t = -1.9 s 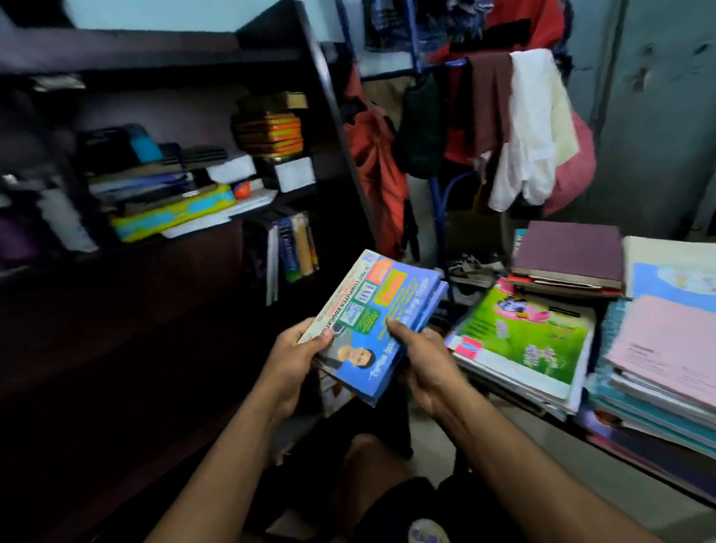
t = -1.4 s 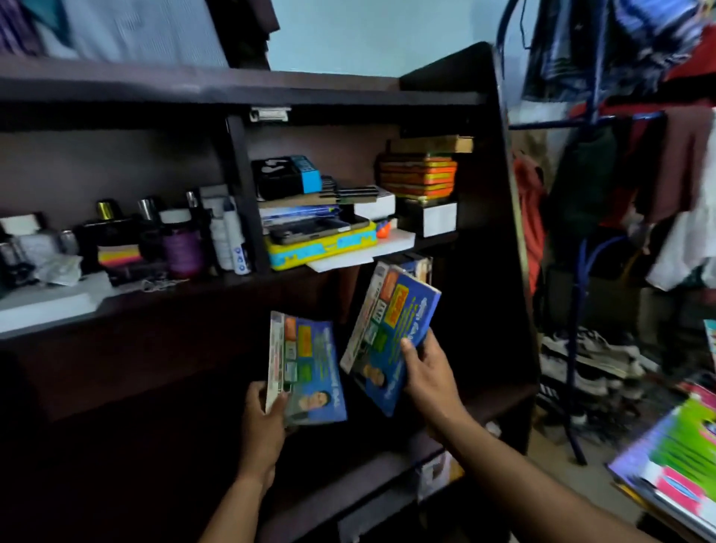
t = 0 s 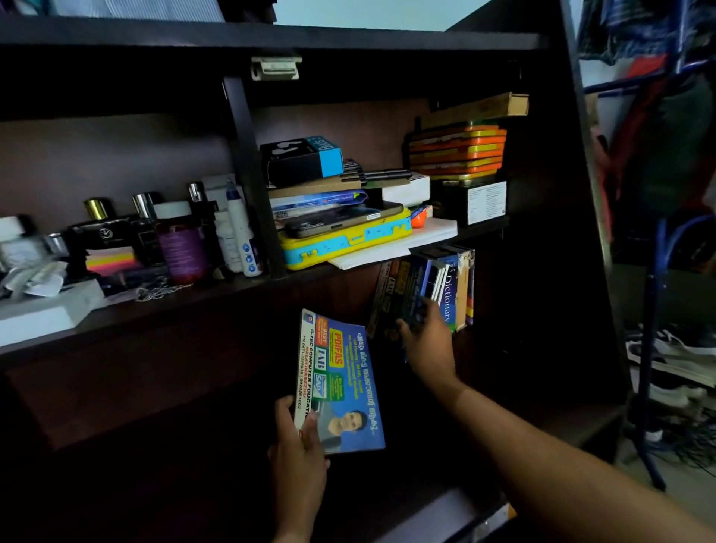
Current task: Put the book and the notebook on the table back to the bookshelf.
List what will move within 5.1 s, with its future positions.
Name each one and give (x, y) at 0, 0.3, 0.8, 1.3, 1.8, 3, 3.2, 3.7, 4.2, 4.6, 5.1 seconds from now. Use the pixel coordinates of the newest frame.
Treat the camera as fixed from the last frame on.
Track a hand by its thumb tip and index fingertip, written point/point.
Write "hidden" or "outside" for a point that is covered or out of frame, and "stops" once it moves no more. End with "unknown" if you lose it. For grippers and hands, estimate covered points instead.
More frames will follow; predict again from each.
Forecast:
blue advert-cover notebook: (399, 300) (421, 304) stops
blue advert-cover notebook: (339, 383) (346, 374) (396, 307) stops
left hand: (312, 411)/(302, 394) (317, 411)/(309, 391) (355, 427)/(319, 372) (353, 425)/(325, 379) (360, 432)/(332, 385) unknown
right hand: (398, 323)/(416, 301) (372, 397)/(373, 385) (409, 330)/(418, 319) (392, 335)/(413, 311) (363, 391)/(375, 375) unknown

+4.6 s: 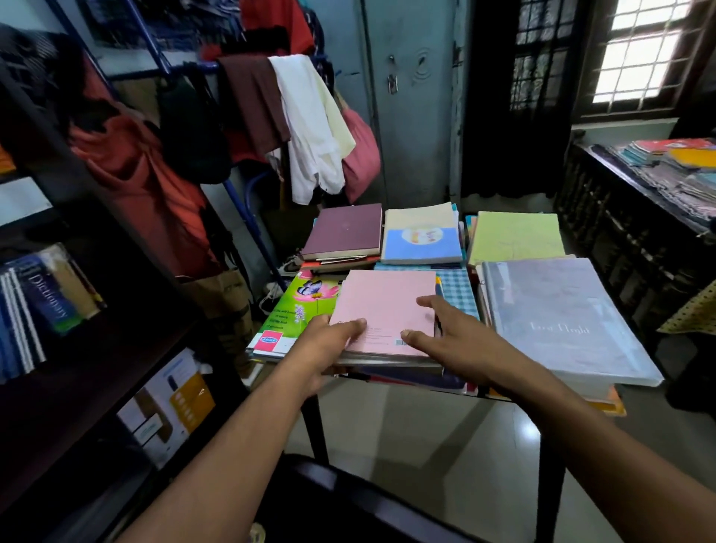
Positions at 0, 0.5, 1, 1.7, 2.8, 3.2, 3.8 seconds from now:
blue advert-cover notebook: (9, 334) (9, 334) (9, 334) (9, 334) (1, 324) outside outside
pink notebook: (386, 309) (352, 324) (113, 355) (76, 369) (13, 314) outside outside
blue notebook with yellow edges: hidden (400, 301) (167, 325) hidden hidden hidden hidden
left hand: (367, 319)/(358, 322) (330, 344)/(318, 335) (89, 387)/(82, 379) (28, 384)/(29, 378) outside outside outside
right hand: (405, 328)/(416, 296) (360, 370)/(373, 314) (107, 395)/(129, 363) (107, 366)/(135, 331) (64, 323)/(53, 316) (56, 332)/(35, 320) (37, 326)/(29, 293)

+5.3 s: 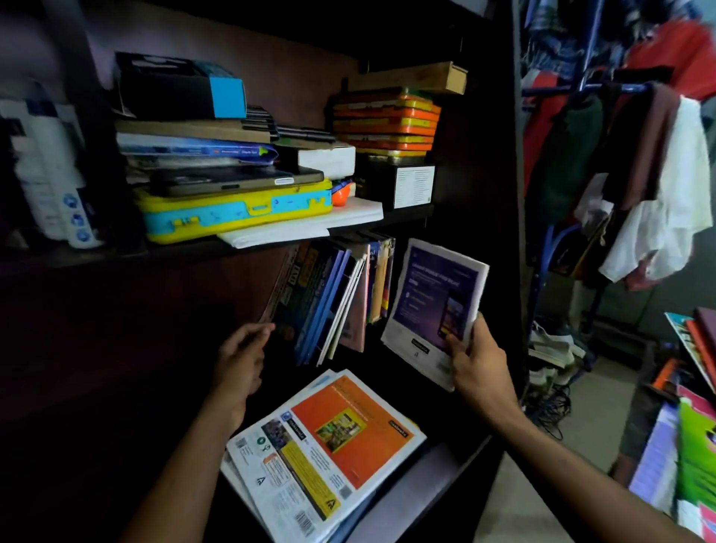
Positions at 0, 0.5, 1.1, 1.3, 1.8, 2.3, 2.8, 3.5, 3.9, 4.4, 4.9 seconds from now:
blue advert-cover notebook: (328, 305) (324, 305) (326, 305) (324, 306) (321, 306) (320, 307) (287, 305) (327, 300) stops
blue advert-cover notebook: (300, 298) (296, 300) (299, 299) (299, 298) (297, 298) (298, 298) (274, 305) (302, 293) (299, 290) (299, 290) (301, 296)
pink notebook: (357, 308) (357, 308) (357, 308) (357, 308) (357, 308) (345, 298) (322, 280) (358, 292) (349, 306) stops
purple and white notebook: (434, 311) (380, 311) (374, 304) (363, 293) (361, 276) (354, 283) (329, 279) (364, 277) (357, 297) stops
orange and white notebook: (324, 450) (324, 450) (324, 450) (324, 450) (324, 450) (324, 450) (324, 450) (324, 450) (319, 439) (397, 322) (390, 321)
left hand: (268, 333)/(277, 327) (290, 345)/(264, 299) (294, 348)/(281, 314) (295, 349)/(284, 317) (295, 347)/(283, 317) (294, 349)/(285, 319) (297, 354)/(274, 322) (306, 352)/(298, 342) (324, 393)/(319, 363) (319, 332)/(323, 322) (300, 351)/(277, 313)
right hand: (450, 331)/(451, 313) (389, 332)/(389, 307) (371, 320)/(375, 293) (343, 310)/(362, 288) (340, 312)/(355, 278) (340, 327)/(360, 277) (326, 325)/(331, 290) (345, 322)/(357, 311) (387, 368)/(392, 364) (428, 349)/(432, 350) (416, 349)/(415, 320)

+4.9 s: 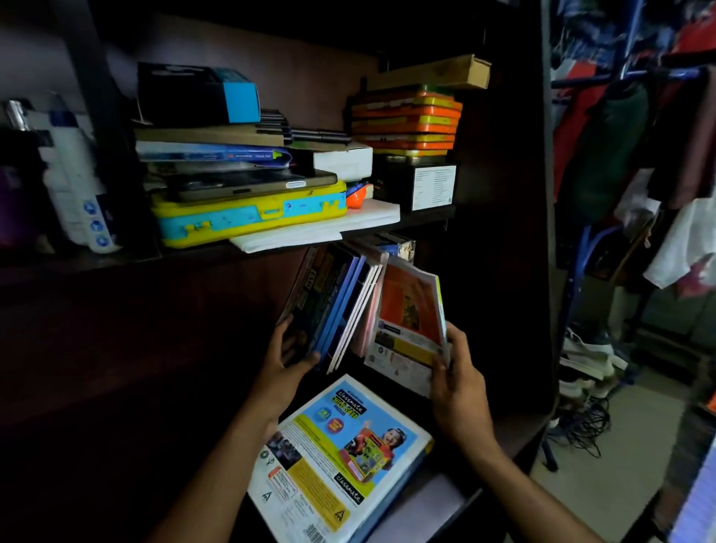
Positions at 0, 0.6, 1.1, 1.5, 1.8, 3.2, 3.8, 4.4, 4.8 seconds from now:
blue advert-cover notebook: (345, 305) (329, 304) (341, 305) (341, 302) (341, 302) (338, 301) (341, 302) (339, 297) (357, 292)
blue advert-cover notebook: (318, 299) (311, 300) (317, 299) (316, 299) (316, 299) (316, 295) (318, 298) (317, 295) (332, 287)
purple and white notebook: (375, 302) (375, 302) (375, 302) (375, 302) (375, 302) (375, 302) (366, 307) stops
orange and white notebook: (407, 327) (378, 299) (380, 294) (377, 292) (377, 292) hidden (372, 299) (365, 308) (365, 308)
light blue and white Classmate notebook: (336, 459) (336, 459) (336, 459) (340, 453) (339, 446) (397, 315) (384, 294) (371, 292) (385, 293)
blue notebook with yellow edges: (403, 484) (403, 484) (403, 484) (403, 484) (403, 484) (403, 484) (403, 484) (403, 484) (337, 460)
left hand: (316, 355)/(294, 316) (319, 355)/(300, 316) (326, 365)/(307, 336) (354, 385)/(344, 377) (356, 390)/(347, 371) (318, 352)/(294, 312) (321, 364)/(297, 317) (320, 357)/(305, 338) (355, 406)/(349, 372)
right hand: (434, 357)/(433, 326) (376, 336)/(382, 300) (370, 345)/(371, 314) (373, 347)/(382, 289) (360, 355)/(380, 289) (411, 338)/(417, 306) (381, 320)/(382, 307) (363, 320)/(370, 284) (380, 347)/(376, 344)

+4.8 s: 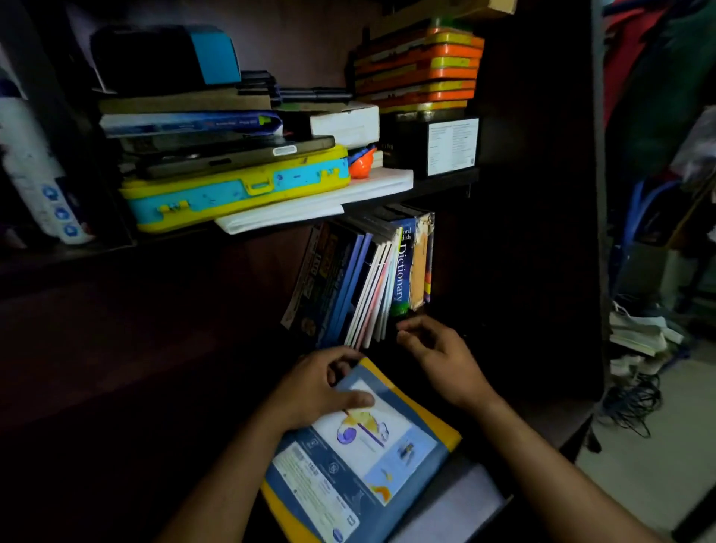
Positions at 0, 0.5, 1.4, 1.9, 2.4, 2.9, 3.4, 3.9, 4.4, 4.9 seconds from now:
blue advert-cover notebook: (350, 287) (350, 287) (348, 283) (322, 288) (346, 292) (352, 289) stops
blue advert-cover notebook: (323, 280) (323, 280) (324, 280) (307, 286) (323, 289) (326, 287) (316, 292) stops
pink notebook: (374, 294) (374, 294) (374, 297) (350, 300) (375, 292) stops
purple and white notebook: (379, 292) (380, 294) (380, 296) (356, 297) (377, 293) (377, 293) hidden hidden hidden hidden
orange and white notebook: (384, 291) (384, 292) (384, 294) (360, 295) (381, 292) (381, 292) hidden hidden hidden hidden
light blue and white Classmate notebook: (390, 286) (390, 286) (388, 286) (365, 289) (386, 287) (386, 287) hidden hidden hidden hidden
blue notebook with yellow edges: (358, 453) (374, 371) (421, 301) (388, 286) (395, 271) (394, 278) stops
left hand: (374, 397)/(367, 360) (338, 325)/(323, 303) (339, 345)/(306, 298) (335, 338)/(299, 289) (342, 349)/(301, 306) (348, 359)/(319, 301) (637, 495)/(641, 462) outside outside outside
right hand: (399, 333)/(395, 329) (401, 343)/(397, 332) (422, 323)/(433, 280) (386, 304)/(390, 266) (395, 293)/(399, 262) (389, 295)/(402, 254) (694, 488)/(687, 443) unknown

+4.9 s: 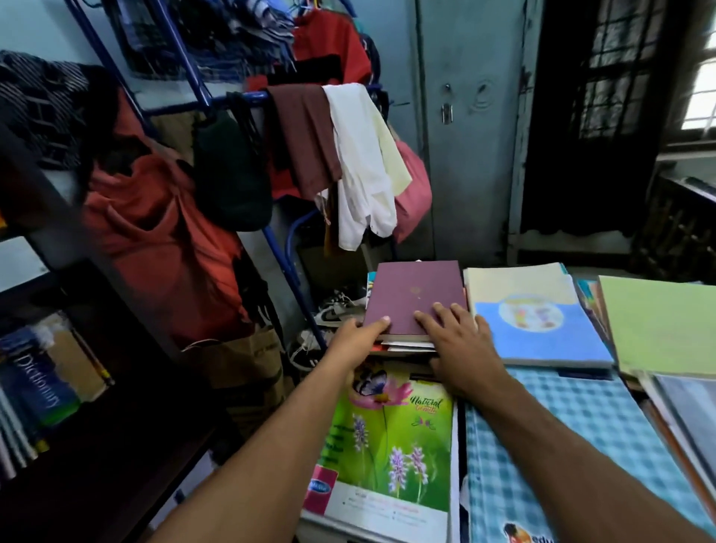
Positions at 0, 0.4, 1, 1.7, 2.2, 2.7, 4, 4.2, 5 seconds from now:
maroon hardcover book: (416, 297) (409, 296) outside outside outside hidden hidden hidden hidden
red notebook: (313, 431) (214, 523) outside outside outside outside outside outside outside
teal patterned notebook: (370, 286) (370, 286) (370, 286) (370, 286) (370, 286) hidden hidden hidden outside
left hand: (392, 315)/(383, 326) (387, 312)/(383, 314) outside outside outside outside unknown
right hand: (431, 356)/(419, 305) (422, 361)/(412, 320) outside outside outside outside unknown

